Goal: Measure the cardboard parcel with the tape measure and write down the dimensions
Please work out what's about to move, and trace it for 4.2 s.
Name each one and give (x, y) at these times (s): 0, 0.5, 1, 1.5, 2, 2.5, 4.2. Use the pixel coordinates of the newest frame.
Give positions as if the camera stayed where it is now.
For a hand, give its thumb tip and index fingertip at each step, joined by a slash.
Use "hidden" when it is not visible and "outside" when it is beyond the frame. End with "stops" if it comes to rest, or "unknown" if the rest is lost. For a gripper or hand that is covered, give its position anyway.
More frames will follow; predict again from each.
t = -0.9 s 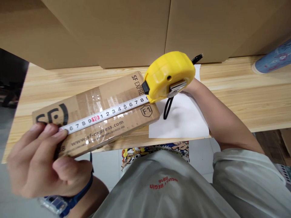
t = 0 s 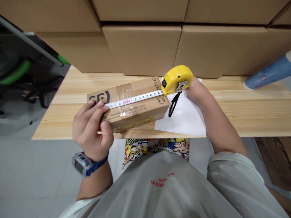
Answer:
yellow tape measure: (178, 80) (176, 81) (164, 128) (164, 158) (164, 159) (155, 155) (103, 112)
left hand: (107, 122)/(107, 106) (108, 119)/(111, 106) (122, 150)/(113, 145) (60, 181)/(55, 155) (101, 166)/(106, 179) (137, 154)/(135, 164) unknown

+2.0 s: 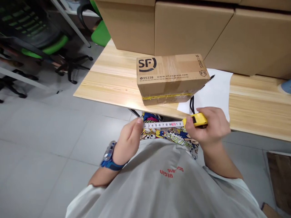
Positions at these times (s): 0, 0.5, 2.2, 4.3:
yellow tape measure: (196, 121) (186, 119) (148, 74) (147, 81)
left hand: (138, 118)/(136, 132) (168, 117)/(161, 127) unknown
right hand: (189, 115)/(196, 110) (175, 123)/(185, 112) (145, 81)/(141, 66) (147, 84)/(134, 75)

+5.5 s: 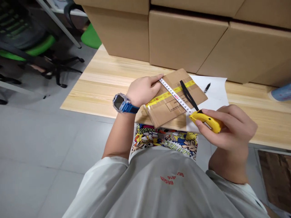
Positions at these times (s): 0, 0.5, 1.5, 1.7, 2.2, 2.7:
small SF Express cardboard parcel: (174, 98) (172, 101) (165, 88) (166, 87) (170, 93) (169, 95)
yellow tape measure: (207, 122) (192, 96) (216, 73) (216, 89) (150, 67) (152, 75)
right hand: (198, 117)/(201, 112) (184, 96)/(187, 87) (227, 66)/(217, 56) (227, 85)/(228, 71) (144, 69)/(139, 51) (147, 81)/(141, 67)

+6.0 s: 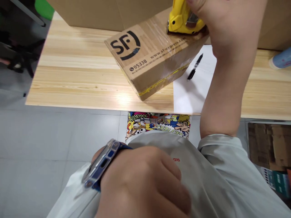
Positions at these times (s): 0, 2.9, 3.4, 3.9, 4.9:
small SF Express cardboard parcel: (155, 54) hidden hidden hidden (144, 79)
black pen: (196, 67) (210, 51) (200, 68) (204, 65) (204, 65)

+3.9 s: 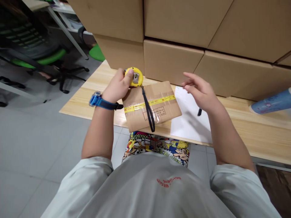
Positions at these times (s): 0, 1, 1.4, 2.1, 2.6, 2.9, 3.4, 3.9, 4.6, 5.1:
small SF Express cardboard parcel: hidden (154, 107) (155, 106) (155, 106) (155, 106) (155, 106) (154, 110) (159, 107) (160, 110) (163, 106)
yellow tape measure: hidden (132, 101) (134, 101) (186, 87) (176, 89) (140, 101) (147, 84) (173, 115) (151, 86) (176, 119)
right hand: (185, 87)/(181, 72) (134, 107)/(121, 92) (137, 106)/(125, 92) (185, 92)/(182, 78) (178, 94)/(173, 80) (143, 109)/(136, 96) (145, 88)/(144, 77) (167, 117)/(168, 110) (148, 92)/(147, 83) (174, 124)/(170, 114)

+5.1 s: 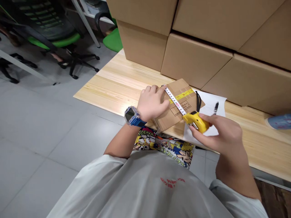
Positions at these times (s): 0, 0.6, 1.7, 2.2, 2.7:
small SF Express cardboard parcel: (176, 105) (171, 109) (181, 97) (177, 100) (181, 99)
yellow tape measure: (197, 122) (179, 95) (225, 76) (166, 81) (193, 81)
left hand: (166, 100)/(166, 86) (167, 100)/(165, 87) (155, 109)/(152, 93) (160, 108)/(144, 81) (165, 98)/(166, 79)
right hand: (192, 126)/(192, 116) (174, 100)/(177, 90) (237, 73)/(238, 70) (166, 87)/(161, 72) (194, 88)/(192, 74)

